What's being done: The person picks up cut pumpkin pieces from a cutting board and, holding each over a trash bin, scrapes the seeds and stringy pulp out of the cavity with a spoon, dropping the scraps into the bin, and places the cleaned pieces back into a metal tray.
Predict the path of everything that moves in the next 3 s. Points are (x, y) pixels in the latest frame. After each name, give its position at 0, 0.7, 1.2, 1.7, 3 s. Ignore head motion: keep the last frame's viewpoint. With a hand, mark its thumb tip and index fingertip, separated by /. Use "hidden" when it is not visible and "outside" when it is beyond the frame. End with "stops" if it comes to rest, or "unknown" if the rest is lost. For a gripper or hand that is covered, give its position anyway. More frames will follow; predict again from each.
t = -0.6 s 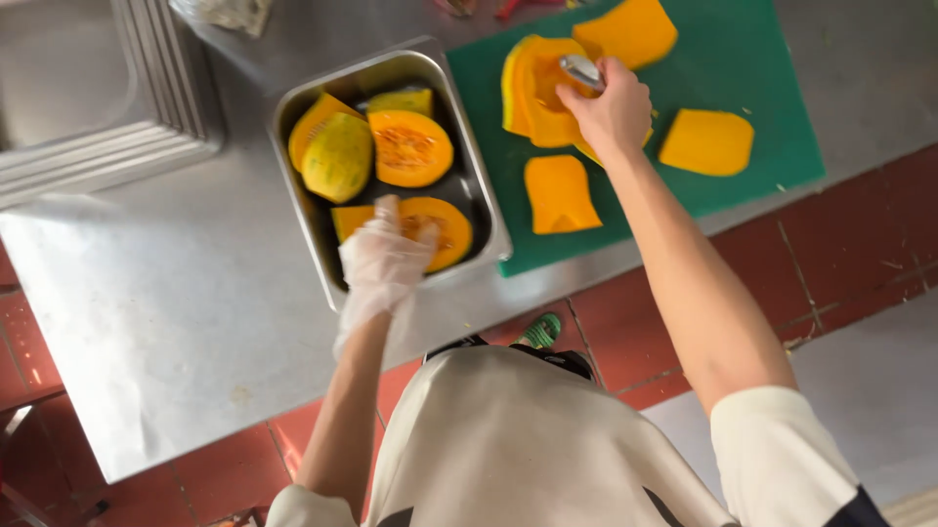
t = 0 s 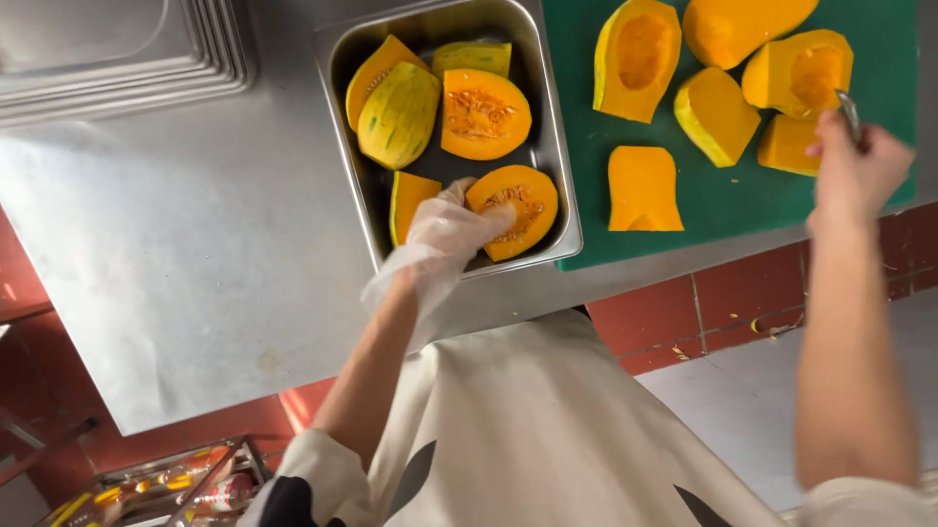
seeded pumpkin half: (513, 211) (426, 245) outside outside outside
metal spoon: (852, 120) (593, 246) (180, 449) outside outside
left hand: (509, 214)/(470, 179) (344, 248)/(395, 203) outside outside outside
right hand: (817, 122)/(814, 132) (588, 228)/(568, 232) (178, 461)/(184, 441) outside outside

